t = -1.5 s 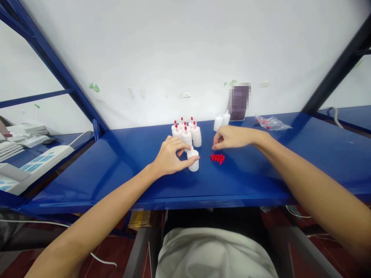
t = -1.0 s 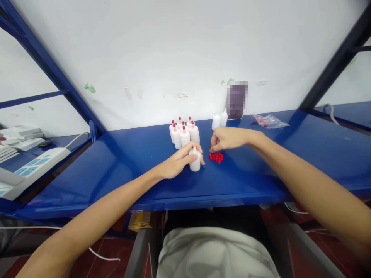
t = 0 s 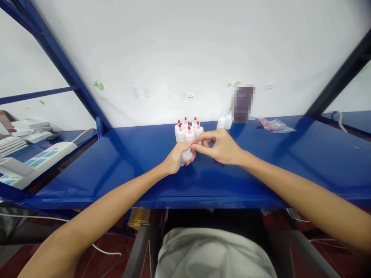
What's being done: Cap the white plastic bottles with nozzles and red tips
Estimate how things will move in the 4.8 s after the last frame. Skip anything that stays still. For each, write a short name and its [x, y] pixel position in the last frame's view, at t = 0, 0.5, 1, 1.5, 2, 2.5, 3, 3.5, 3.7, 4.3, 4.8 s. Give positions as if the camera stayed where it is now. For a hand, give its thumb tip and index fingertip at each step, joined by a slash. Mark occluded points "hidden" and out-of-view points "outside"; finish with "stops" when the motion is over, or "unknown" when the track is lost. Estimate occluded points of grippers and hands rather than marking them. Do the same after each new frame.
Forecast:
white nozzle cap: hidden hidden hidden hidden hidden hidden hidden [200, 136] [200, 143] [200, 147] [200, 147]
small red tip: [191, 145] [199, 143] [206, 141] [201, 143] [201, 143] [201, 143] [201, 143] [201, 143] hidden hidden hidden
left hand: [191, 141]/[192, 162] [195, 150]/[196, 159] [203, 155]/[198, 158] [208, 164]/[202, 164] [197, 151]/[193, 164] [195, 151]/[191, 164] [194, 155]/[191, 164] [195, 155]/[195, 156] [201, 162]/[202, 160] [195, 156]/[198, 159] [194, 151]/[193, 160]
right hand: [192, 148]/[190, 148] [189, 154]/[192, 156] [204, 143]/[206, 143] [214, 155]/[219, 157] [206, 149]/[205, 149] [195, 157]/[191, 156] [196, 158]/[193, 158] [204, 136]/[203, 135] [203, 141]/[203, 140] [212, 154]/[216, 153] [203, 148]/[201, 148]

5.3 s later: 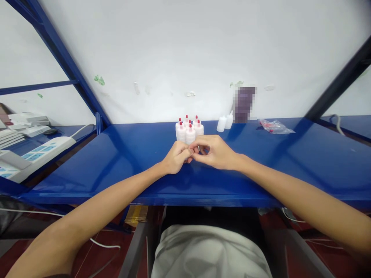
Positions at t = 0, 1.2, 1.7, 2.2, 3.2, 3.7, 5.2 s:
right hand: [193, 154]/[192, 154] [218, 155]/[220, 157] [216, 156]/[220, 159] [196, 149]/[196, 151] [202, 132]/[199, 131] [213, 128]/[219, 131] [191, 155]/[190, 154]

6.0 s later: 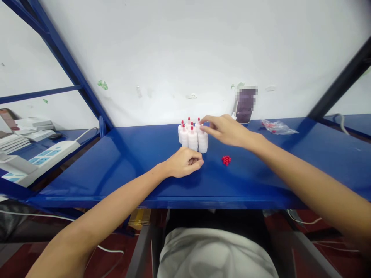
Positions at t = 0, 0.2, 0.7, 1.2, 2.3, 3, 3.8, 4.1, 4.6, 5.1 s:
stack of white nozzle caps: [225, 124] [225, 124] [221, 126] [201, 152] [202, 148] [194, 157] [196, 163] [195, 162] [195, 160] hidden
small red tip: hidden hidden hidden hidden [213, 139] [208, 143] [196, 149] [196, 149] [196, 149] hidden
left hand: [202, 162]/[196, 169] [203, 161]/[201, 166] [207, 164]/[214, 159] [195, 146]/[188, 158] [204, 158]/[205, 161] [199, 153]/[195, 165] [207, 166]/[192, 172] [205, 165]/[189, 170] [199, 155]/[188, 170] [200, 159]/[193, 168]
right hand: [203, 125]/[201, 125] [223, 113]/[221, 113] [218, 124]/[220, 124] [218, 141]/[228, 145] [212, 146]/[212, 144] [207, 149]/[206, 146] [225, 153]/[235, 156] [225, 155]/[232, 157] [218, 147]/[215, 147] [195, 162]/[193, 164]

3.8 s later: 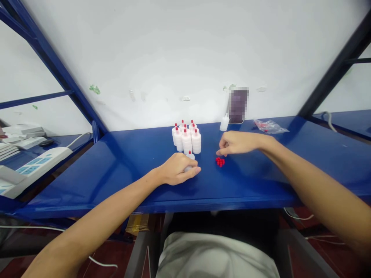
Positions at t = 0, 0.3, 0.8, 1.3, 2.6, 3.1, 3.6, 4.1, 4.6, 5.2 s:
left hand: [201, 169]/[187, 175] [199, 168]/[184, 173] [193, 158]/[183, 173] [193, 163]/[188, 171] [192, 160]/[183, 169] [190, 157]/[184, 169] [194, 158]/[187, 173] [193, 159]/[189, 169] [190, 156]/[195, 160] [184, 147]/[181, 156]
right hand: [219, 155]/[229, 158] [220, 157]/[226, 158] [212, 149]/[209, 149] [189, 165]/[187, 167] [218, 158]/[223, 162] [217, 157]/[225, 160] [198, 159]/[195, 159] [189, 162]/[187, 162] [187, 158]/[186, 158] [198, 147]/[194, 146]

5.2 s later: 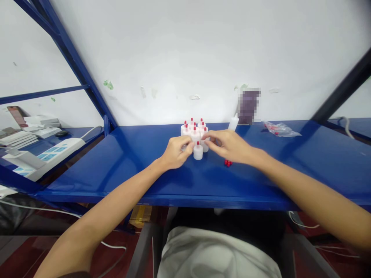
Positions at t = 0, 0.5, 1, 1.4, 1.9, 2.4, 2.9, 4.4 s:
left hand: [194, 144]/[190, 152] [198, 161]/[200, 167] [207, 168]/[199, 171] [206, 173]/[201, 170] [203, 163]/[205, 163] [180, 134]/[183, 143] [183, 140]/[182, 149] [202, 153]/[204, 159]
right hand: [207, 144]/[203, 143] [227, 159]/[228, 163] [217, 153]/[217, 154] [203, 164]/[198, 163] [200, 164]/[196, 164] [209, 130]/[207, 130] [218, 143]/[216, 143] [197, 166]/[197, 172]

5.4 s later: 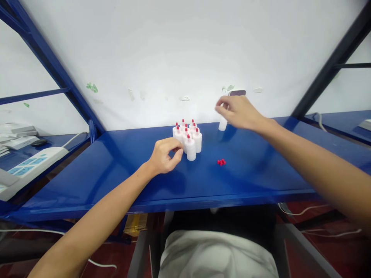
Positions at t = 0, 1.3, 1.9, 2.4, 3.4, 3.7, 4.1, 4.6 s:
stack of white nozzle caps: [223, 123] [206, 161] [201, 169] [197, 174] [193, 167] [192, 167] [191, 167] [189, 166]
small red tip: hidden hidden hidden [221, 159] [200, 157] [199, 158] [206, 151] [214, 144]
left hand: [182, 151]/[183, 155] [207, 165]/[208, 151] [205, 176]/[211, 172] [205, 164]/[201, 180] [200, 153]/[198, 170] [201, 160]/[193, 173] [200, 160]/[192, 171] [196, 157]/[192, 171]
right hand: [217, 111]/[215, 113] [227, 156]/[219, 152] [225, 165]/[221, 162] [223, 161]/[222, 160] [200, 163]/[199, 160] [198, 165]/[194, 165] [198, 164]/[194, 165] [212, 145]/[215, 146]

